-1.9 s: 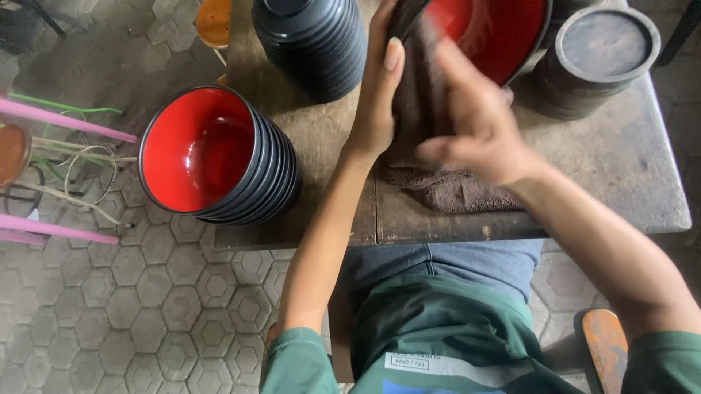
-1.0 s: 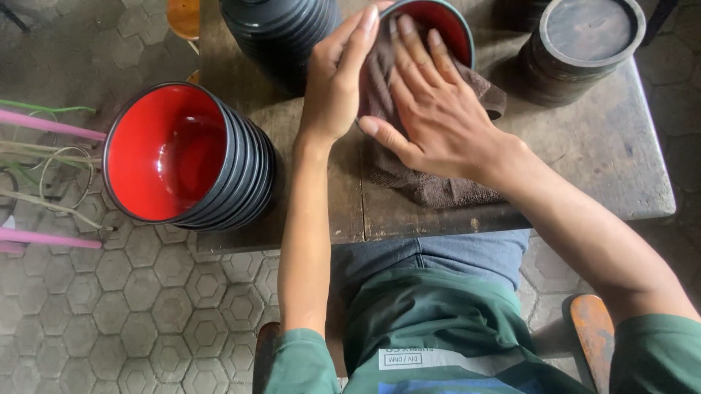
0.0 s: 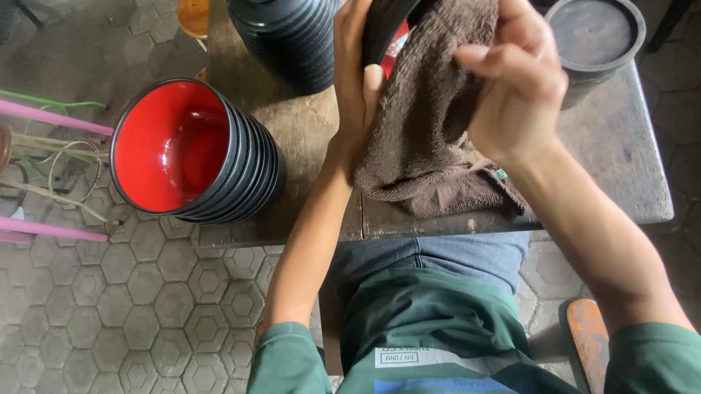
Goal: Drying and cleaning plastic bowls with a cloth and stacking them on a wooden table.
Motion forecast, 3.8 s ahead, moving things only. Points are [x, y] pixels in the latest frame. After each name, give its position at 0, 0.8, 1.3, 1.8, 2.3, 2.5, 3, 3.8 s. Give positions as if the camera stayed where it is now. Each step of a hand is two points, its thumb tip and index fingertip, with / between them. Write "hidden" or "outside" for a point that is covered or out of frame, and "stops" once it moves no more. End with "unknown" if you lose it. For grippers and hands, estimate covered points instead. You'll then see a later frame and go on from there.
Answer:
black ribbed bowl with red interior: [403, 31] [415, 24] [412, 29] [365, 41] [133, 76] [149, 137] [159, 136] [159, 136]
black ribbed bowl with red interior: [274, 9] [274, 9] [274, 9] [274, 9] [274, 9] [274, 9] [274, 9] outside
brown cloth: [422, 109] [406, 136] [401, 146] [440, 97] [443, 177] stops
left hand: [368, 68]/outside [344, 34]/outside [377, 37]/outside [330, 98]/[289, 17] outside outside [288, 168]/[292, 168] [327, 48]/[241, 44]
right hand: [460, 58]/outside [383, 89]/[376, 32] [387, 88]/[398, 96] [490, 7]/[494, 53] [230, 48]/[230, 0] [196, 65]/[203, 70] outside [266, 43]/outside

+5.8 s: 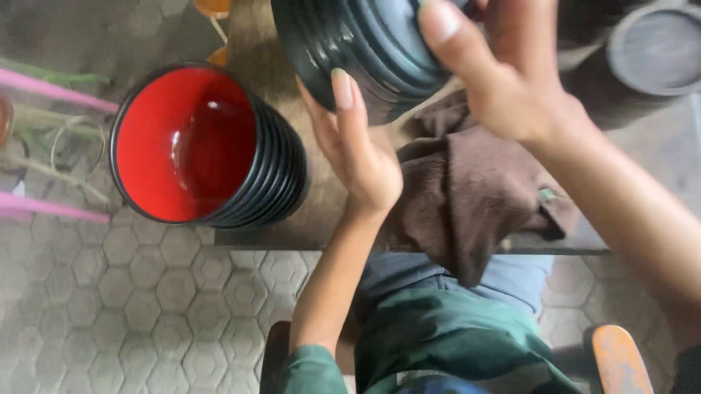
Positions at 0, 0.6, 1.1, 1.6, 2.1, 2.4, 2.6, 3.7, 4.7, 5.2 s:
black ribbed bowl with red interior: [367, 49] [432, 53] [409, 65] [420, 88] [418, 105] [418, 85] [426, 82] [396, 69] [416, 87] [414, 73]
brown cloth: [466, 192] [458, 196] [465, 146] [461, 170] [461, 170] [459, 165] [470, 154] [454, 170] [468, 117] [472, 106]
left hand: [341, 83]/[314, 39] [437, 76]/[430, 96] [400, 74]/[391, 106] [411, 76]/[394, 114] [410, 77]/[401, 110] [395, 66]/[390, 106] [407, 68]/[401, 105] [361, 53]/[373, 96] [415, 86]/[385, 135] [380, 78]/[379, 120]
right hand: [445, 17]/outside [503, 140]/[518, 148] [470, 22]/outside [452, 87]/[445, 63] [448, 75]/[434, 53] [441, 76]/[436, 62] [475, 24]/[539, 56] [446, 140]/[454, 81] [458, 119]/[462, 54] [472, 86]/[480, 86]

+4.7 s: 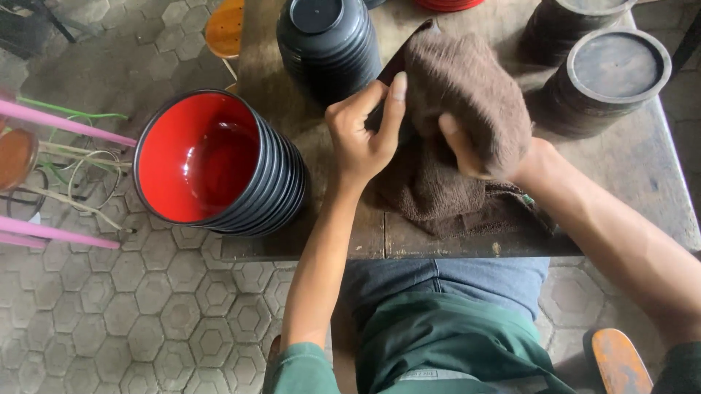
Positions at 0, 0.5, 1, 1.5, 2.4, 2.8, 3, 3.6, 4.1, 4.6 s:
black ribbed bowl with red interior: [403, 88] [402, 77] [396, 92] [398, 96] [403, 96] [391, 87] [392, 108] [394, 99] [428, 131] [373, 75]
brown cloth: [455, 120] [461, 112] [449, 119] [454, 113] [454, 106] [449, 104] [438, 109] [452, 98] [451, 139] [461, 80]
left hand: [401, 86]/[377, 129] [373, 79]/[373, 117] [365, 83]/[368, 124] [349, 75]/[331, 125] [352, 84]/[363, 125] [309, 85]/[353, 124] [363, 85]/[371, 138] [321, 74]/[346, 128] [423, 106]/[411, 122] [300, 92]/[336, 118]
right hand: [444, 121]/[447, 65] [459, 95]/[465, 94] [436, 143]/[432, 133] [462, 96]/[481, 129] [459, 96]/[470, 117] [445, 109]/[459, 122] [414, 149]/[435, 168] [467, 84]/[463, 93] [453, 84]/[465, 109] [448, 129]/[456, 140]

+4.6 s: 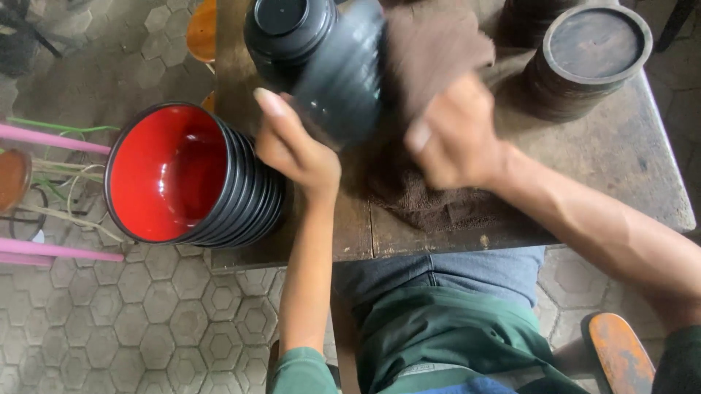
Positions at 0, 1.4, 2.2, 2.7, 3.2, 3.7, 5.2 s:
black ribbed bowl with red interior: [342, 79] [346, 108] [343, 114] [349, 103] [341, 90] [391, 128] [351, 94]
brown cloth: [433, 77] [396, 97] [403, 104] [418, 95] [413, 91] [433, 143] [428, 90]
left hand: [265, 104]/[309, 126] [311, 99]/[334, 141] [293, 92]/[304, 142] [272, 87]/[298, 147] [259, 83]/[299, 124] [360, 100]/[377, 107] [272, 74]/[306, 60]
right hand: [423, 128]/[435, 138] [382, 154]/[383, 141] [399, 144]/[408, 147] [423, 111]/[442, 124] [416, 118]/[434, 129] [436, 72]/[456, 101] [434, 115]/[446, 129]

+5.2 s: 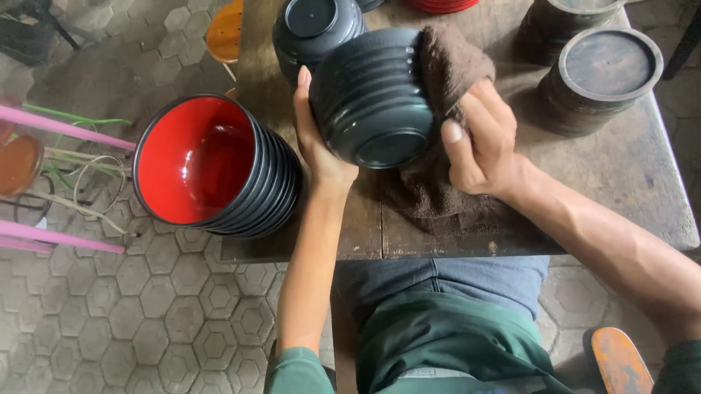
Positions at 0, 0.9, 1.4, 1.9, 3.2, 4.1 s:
black ribbed bowl with red interior: [375, 98] [350, 62] [353, 63] [392, 84] [362, 86] [365, 88]
brown cloth: [451, 98] [430, 93] [411, 104] [439, 95] [432, 110] [431, 106]
left hand: [301, 75]/[335, 64] [288, 80]/[312, 50] [289, 86]/[326, 51] [361, 112]/[377, 151] [281, 81]/[315, 44] [287, 65]/[308, 37]
right hand: [457, 121]/[465, 137] [419, 136]/[426, 138] [388, 152]/[388, 142] [428, 133]/[420, 131] [425, 148]/[414, 135] [423, 142]/[412, 124]

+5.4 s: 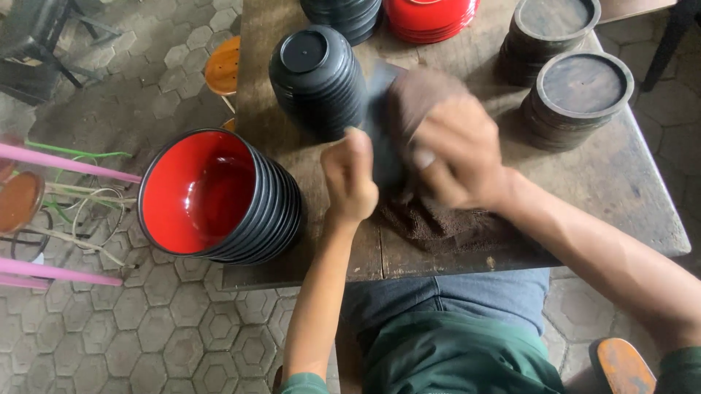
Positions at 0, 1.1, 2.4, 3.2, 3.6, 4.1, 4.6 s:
black ribbed bowl with red interior: [386, 123] [363, 114] [343, 114] [334, 113] [379, 131] [357, 86] [362, 116]
brown cloth: [422, 120] [407, 137] [409, 140] [419, 133] [432, 150] [404, 144] [443, 163]
left hand: [355, 136]/[351, 173] [314, 144]/[329, 140] [278, 122]/[288, 92] [260, 131]/[292, 89] [329, 130]/[338, 169] [310, 94]/[305, 71] [299, 126]/[318, 96]
right hand: [423, 156]/[426, 158] [402, 188]/[383, 175] [416, 176]/[400, 159] [428, 156]/[419, 138] [444, 124]/[414, 91] [402, 193]/[387, 182] [462, 78]/[467, 112]

